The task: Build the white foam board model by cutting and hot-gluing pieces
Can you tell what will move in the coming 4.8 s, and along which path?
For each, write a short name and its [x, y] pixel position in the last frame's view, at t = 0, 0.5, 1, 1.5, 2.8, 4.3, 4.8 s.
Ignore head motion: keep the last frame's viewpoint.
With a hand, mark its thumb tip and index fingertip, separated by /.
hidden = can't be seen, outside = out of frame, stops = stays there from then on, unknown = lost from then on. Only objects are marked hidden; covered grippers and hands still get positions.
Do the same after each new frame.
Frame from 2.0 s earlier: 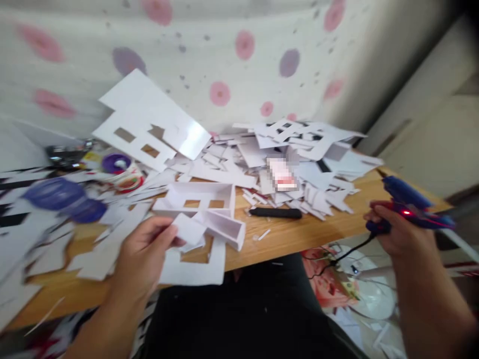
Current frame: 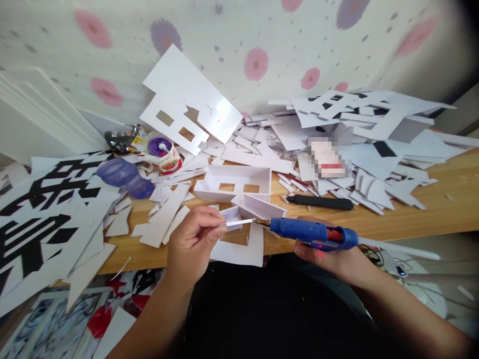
blue hot glue gun: [314, 234] [319, 233] [311, 232] [311, 237] [288, 251] [351, 212] [370, 199]
small white foam board rectangle: [237, 223] [233, 220] [227, 219] [225, 214] [238, 200] [223, 210] [236, 210]
left hand: [224, 227]/[222, 227] [223, 224]/[219, 219] [216, 222]/[212, 221] [216, 220]/[212, 220] [230, 211]/[217, 230] [214, 210]/[207, 222] [230, 206]/[224, 216]
right hand: [296, 247]/[303, 248] [293, 248]/[296, 247] [287, 249]/[286, 243] [288, 250]/[292, 249] [276, 254]/[285, 250] [317, 219]/[323, 216] [338, 210]/[341, 211]

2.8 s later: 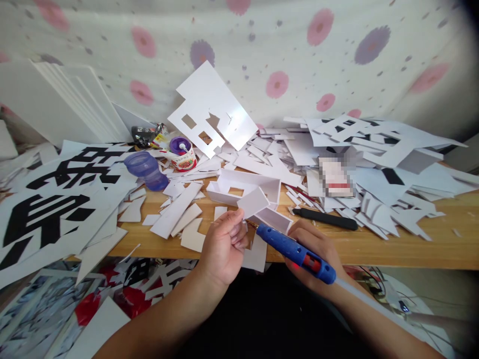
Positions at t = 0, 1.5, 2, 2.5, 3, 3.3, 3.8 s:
blue hot glue gun: [296, 253] [356, 229] [375, 220] [382, 225] stops
small white foam board rectangle: [253, 202] [235, 210] [247, 212] [251, 212] [249, 215] [249, 216] [247, 208]
left hand: [245, 211]/[231, 227] [227, 209]/[220, 218] [242, 208]/[236, 216] [245, 209]/[242, 217] [244, 211]/[241, 218] [242, 212]/[240, 219] [242, 205]/[237, 213]
right hand: [282, 258]/[290, 255] [322, 233]/[328, 230] [343, 227]/[346, 229] [344, 232]/[346, 235] stops

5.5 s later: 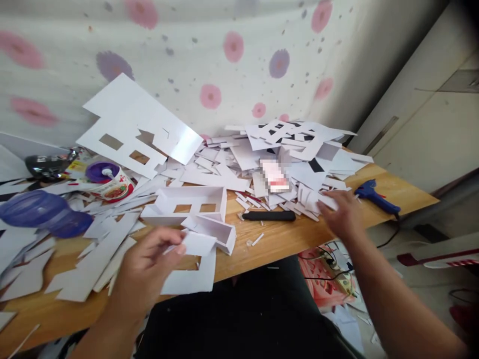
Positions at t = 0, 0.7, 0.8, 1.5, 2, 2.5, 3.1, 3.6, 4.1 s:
black utility knife: [269, 215] [293, 265] [292, 273] [289, 284] [285, 286] [284, 282] [286, 281] [285, 284] [280, 283]
small white foam board rectangle: [198, 244] [251, 256] [251, 255] [252, 257] [256, 256] stops
left hand: [179, 241]/[176, 244] [243, 258]/[245, 265] stops
right hand: [318, 202]/[319, 196] [296, 265]/[281, 238] [295, 281]/[278, 251] [293, 290]/[276, 260] [289, 294]/[271, 266] [293, 288]/[275, 260] [294, 288]/[276, 258] [289, 289]/[271, 260] [285, 287]/[269, 260]

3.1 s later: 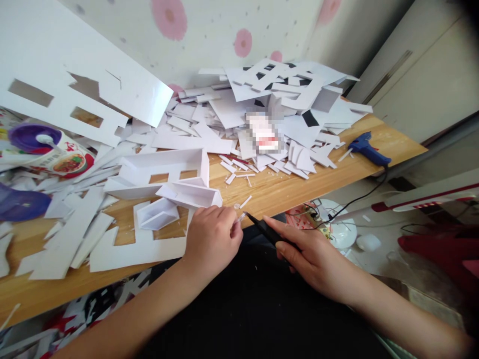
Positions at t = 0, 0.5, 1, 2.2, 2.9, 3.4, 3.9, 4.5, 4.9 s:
black utility knife: [272, 237] [271, 240] [267, 239] [286, 220] [271, 204] stops
small white foam board rectangle: [241, 217] [240, 218] [240, 218] [151, 206] [150, 207] [159, 208] [161, 214] [157, 217] [155, 217]
left hand: [231, 220]/[233, 229] [230, 221]/[233, 229] [231, 221]/[232, 230] [132, 208]/[126, 210] [134, 205]/[133, 212] [147, 204]/[145, 212] [160, 210]/[160, 217] [152, 215]/[149, 221] [153, 215]/[149, 221]
right hand: [280, 244]/[262, 219] [275, 246]/[257, 221] [271, 244]/[256, 221] [277, 212]/[267, 196] [262, 191]/[258, 180] stops

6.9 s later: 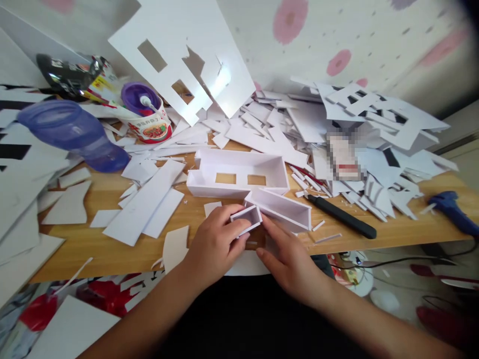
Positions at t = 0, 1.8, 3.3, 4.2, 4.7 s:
blue hot glue gun: [454, 210] outside [312, 254] [329, 250] [316, 246]
small white foam board rectangle: [249, 227] [238, 224] [247, 228] stops
left hand: [243, 230]/[251, 226] [237, 228]/[239, 218] [240, 231]/[249, 226] stops
right hand: [260, 249]/[255, 211] outside/[471, 190] [307, 264]/[304, 263] [308, 261]/[306, 262] [301, 260]/[305, 264]

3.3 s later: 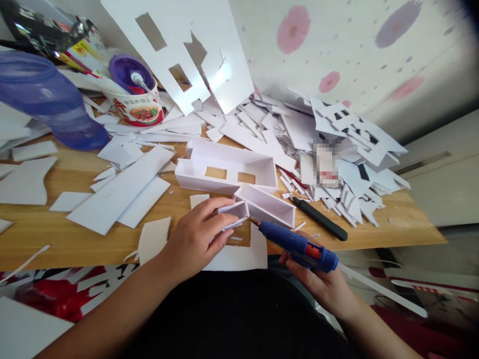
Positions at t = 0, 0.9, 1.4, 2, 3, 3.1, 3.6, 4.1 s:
blue hot glue gun: [298, 246] [313, 243] [300, 242] [319, 248] [331, 203] [332, 201] [293, 201] [306, 209]
left hand: [228, 225]/[237, 221] [227, 227]/[235, 221] [228, 225]/[236, 220] [229, 227]/[236, 221] [225, 227]/[235, 209] stops

